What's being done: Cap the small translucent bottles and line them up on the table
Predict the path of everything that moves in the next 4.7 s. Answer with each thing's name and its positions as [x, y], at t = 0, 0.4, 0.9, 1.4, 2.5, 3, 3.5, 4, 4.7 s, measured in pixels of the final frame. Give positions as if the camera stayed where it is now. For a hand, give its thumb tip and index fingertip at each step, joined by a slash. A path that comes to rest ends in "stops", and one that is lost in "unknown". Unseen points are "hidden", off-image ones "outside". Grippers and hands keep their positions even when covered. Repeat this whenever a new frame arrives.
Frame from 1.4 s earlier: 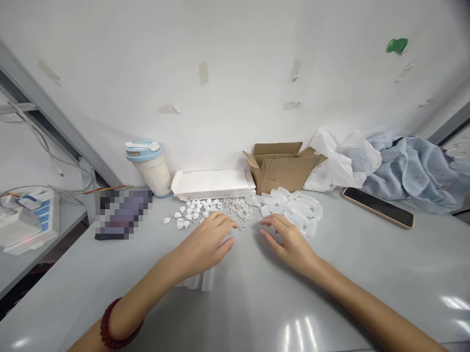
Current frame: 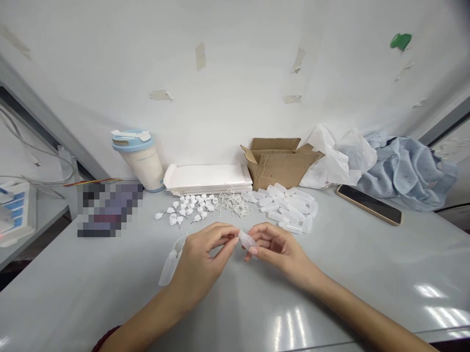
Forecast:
small translucent bottle: [248, 242] [249, 245] [252, 245] [254, 245] [248, 258] [240, 257] [213, 274] [208, 271] [215, 269]
white needle-tip cap: [239, 234] [243, 236] [247, 233] [249, 232] [248, 238] [242, 240] hidden hidden [212, 256]
left hand: [235, 239]/[242, 237] [236, 244]/[247, 238] [237, 244]/[250, 242] [237, 250]/[253, 246] [246, 267]/[259, 244] [238, 268]/[253, 243] [207, 286]/[225, 265] [199, 281]/[219, 256] [201, 286]/[221, 258]
right hand: [251, 249]/[248, 240] [248, 253]/[244, 236] [252, 246]/[245, 233] [254, 242]/[246, 230] [250, 251]/[237, 246] [249, 247]/[237, 241] [255, 228]/[250, 233] [257, 228]/[252, 234] [259, 228]/[253, 234]

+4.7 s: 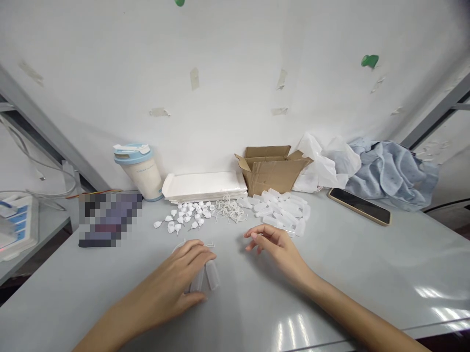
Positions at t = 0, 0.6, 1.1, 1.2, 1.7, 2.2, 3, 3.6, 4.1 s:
left hand: [198, 292]/[217, 263] [199, 291]/[210, 255] [194, 291]/[204, 255] [195, 292]/[205, 255] [197, 292]/[206, 255] [207, 243]/[209, 229] [227, 215]/[232, 222] [225, 210]/[227, 210] [225, 201]/[227, 198]
right hand: [252, 232]/[248, 238] [232, 304]/[216, 279] [232, 320]/[210, 285] [232, 320]/[210, 285] [233, 315]/[212, 283] [238, 294]/[222, 269] [271, 219]/[263, 215] [269, 224]/[261, 220] [270, 217]/[263, 211]

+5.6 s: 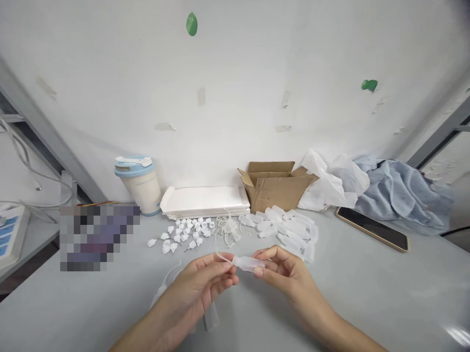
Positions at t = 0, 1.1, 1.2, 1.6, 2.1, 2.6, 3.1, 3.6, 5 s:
small translucent bottle: [211, 316] hidden hidden [210, 309] hidden hidden hidden hidden [204, 308]
small translucent bottle: [250, 264] [250, 286] [250, 289] [246, 284] [240, 280] [226, 291] [220, 303] [215, 305] [218, 306]
white needle-tip cap: [235, 261] [243, 277] [243, 279] [240, 273] [234, 271] [223, 278] [218, 287] stops
left hand: [232, 261]/[234, 259] [245, 280]/[247, 277] [245, 281]/[251, 286] [215, 304]/[226, 279] [205, 315]/[215, 295] [203, 315]/[212, 290] [192, 321]/[213, 303] [204, 315]/[217, 284] [173, 302]/[179, 251]
right hand: [256, 270]/[261, 265] [247, 299]/[243, 270] [247, 302]/[239, 272] [240, 294]/[234, 270] [234, 282]/[230, 271] [220, 289]/[221, 285] [213, 304]/[221, 292] [213, 313]/[219, 290] [218, 343]/[222, 273]

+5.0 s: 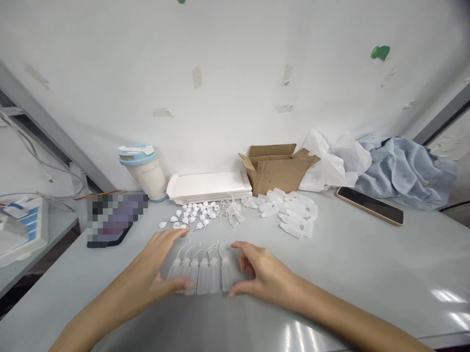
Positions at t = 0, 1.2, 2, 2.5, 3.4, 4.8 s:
capped translucent bottle: [173, 273] [176, 272] [176, 262] [175, 261] hidden [176, 258]
capped translucent bottle: [183, 274] [183, 270] [183, 260] [182, 259] [190, 261] [190, 261]
capped translucent bottle: [192, 277] [193, 268] [193, 258] [192, 257] [200, 259] [200, 259]
capped translucent bottle: [203, 277] [202, 270] [202, 258] [201, 257] [207, 256] [207, 256]
small translucent bottle: [214, 276] [213, 268] [211, 256] [211, 256] [216, 257] [216, 257]
small translucent bottle: [226, 274] [224, 264] [222, 255] stops
small translucent bottle: hidden hidden hidden hidden [286, 218] [256, 258]
white needle-tip cap: [214, 261] [214, 253] [214, 245] [213, 243] hidden hidden
white needle-tip cap: [225, 260] [222, 252] [221, 244] [221, 243] [221, 244] hidden
white needle-tip cap: hidden hidden hidden hidden [234, 220] [250, 247]
left hand: [187, 271]/[188, 231] [194, 281]/[193, 247] [197, 269]/[195, 239] [197, 276]/[193, 238] [232, 219]/[232, 229] [239, 247]/[249, 249]
right hand: [228, 300]/[229, 248] [207, 292]/[218, 249] [207, 276]/[218, 242] [209, 279]/[220, 242] [287, 224]/[285, 218] [257, 263]/[252, 242]

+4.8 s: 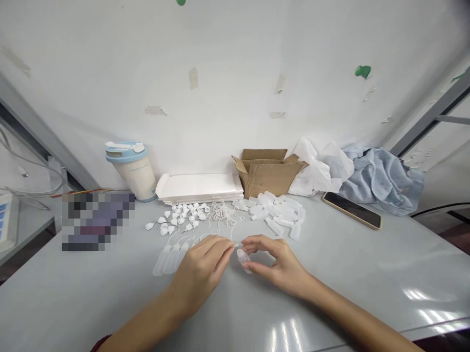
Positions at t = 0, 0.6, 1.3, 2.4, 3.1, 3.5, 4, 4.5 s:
small translucent bottle: [245, 260] [247, 260] [246, 263] [218, 258] [221, 260] stops
white needle-tip cap: [239, 249] [243, 250] [245, 246] hidden [220, 247] stops
white needle-tip cap: hidden hidden hidden hidden hidden hidden [224, 201] [210, 198]
left hand: [228, 248]/[237, 251] [232, 260]/[246, 254] [244, 270]/[250, 248] [212, 267]/[225, 248] [211, 233]/[218, 229] [218, 218]/[226, 216] [225, 199]/[227, 201] [214, 196]/[211, 198]
right hand: [245, 265]/[241, 244] [245, 261]/[241, 249] [245, 257]/[242, 248] [249, 244]/[250, 251] [254, 237]/[254, 243] [270, 231]/[263, 227] [280, 229]/[269, 224] [279, 229]/[271, 221]

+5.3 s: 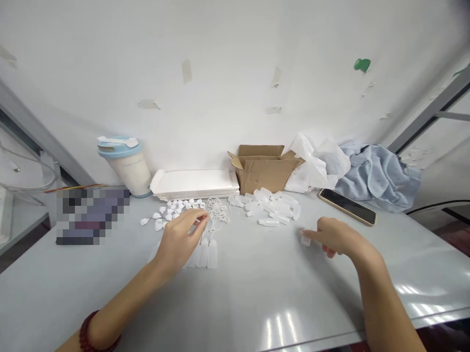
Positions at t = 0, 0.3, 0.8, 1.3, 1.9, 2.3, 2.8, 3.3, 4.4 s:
small translucent bottle: [305, 239] [290, 229] [245, 255] [245, 259] [243, 260] [242, 253] [237, 255] [222, 255] [220, 255]
white needle-tip cap: [207, 216] [214, 222] [228, 242] [236, 254] [236, 252] [239, 242] [238, 241] [224, 242] [220, 243]
left hand: [205, 218]/[209, 220] [214, 224]/[213, 223] [226, 241]/[226, 243] [235, 251]/[234, 252] [235, 253]/[233, 234] [228, 249]/[234, 237] [236, 262]/[243, 244] [219, 264]/[228, 251] [209, 239]/[216, 231]
right hand: [307, 230]/[321, 243] [294, 235]/[302, 240] [247, 263]/[247, 257] [244, 267]/[244, 260] [241, 268]/[232, 246] [243, 257]/[237, 241] [237, 258]/[230, 243] [234, 277]/[223, 246] [242, 251]/[234, 240]

